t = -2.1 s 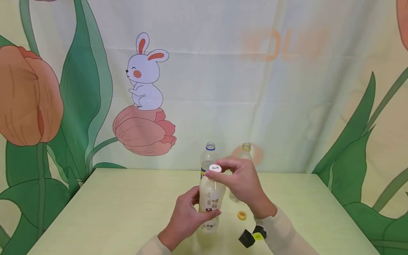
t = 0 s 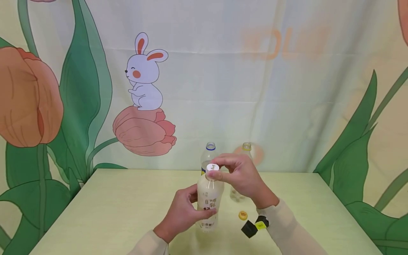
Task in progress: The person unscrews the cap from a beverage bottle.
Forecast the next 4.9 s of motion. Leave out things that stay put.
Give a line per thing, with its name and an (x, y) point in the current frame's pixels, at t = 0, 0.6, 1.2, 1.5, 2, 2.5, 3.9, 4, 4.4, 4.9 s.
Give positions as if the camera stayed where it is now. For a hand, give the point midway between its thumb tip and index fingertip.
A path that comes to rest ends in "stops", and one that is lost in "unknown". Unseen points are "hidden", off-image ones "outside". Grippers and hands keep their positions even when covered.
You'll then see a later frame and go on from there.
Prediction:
cream-colored beverage bottle: (209, 200) (211, 205) (211, 197) (210, 198) (210, 202) (212, 203) (214, 208) (213, 204) (211, 197) (211, 200)

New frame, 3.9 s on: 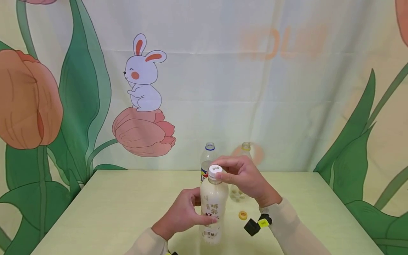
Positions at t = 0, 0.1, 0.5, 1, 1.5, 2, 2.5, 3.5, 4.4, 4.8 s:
cream-colored beverage bottle: (214, 208) (212, 205) (211, 198) stops
left hand: (212, 199) (212, 196) stops
right hand: (207, 167) (206, 166) (205, 163) (204, 164) (206, 157) (206, 163) (205, 161) stops

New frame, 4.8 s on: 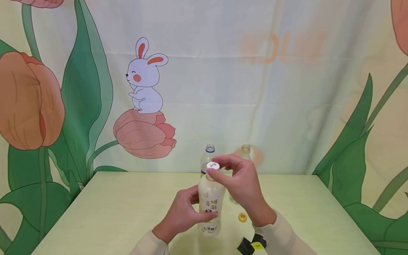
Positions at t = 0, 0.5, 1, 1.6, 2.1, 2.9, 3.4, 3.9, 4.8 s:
cream-colored beverage bottle: (211, 203) (211, 202) (211, 203) (210, 202) (209, 202) (188, 190) (176, 176) stops
white bottle cap: (213, 166) (213, 167) (214, 167) (213, 167) (212, 167) (203, 171) (183, 198) (169, 219) (166, 223)
left hand: (210, 195) (211, 195) (211, 195) (210, 195) (209, 194) (189, 182) (178, 170) (175, 167) (174, 168)
right hand: (204, 162) (207, 157) (206, 163) (207, 156) (204, 164) (196, 168) (179, 192) (167, 211) (165, 215)

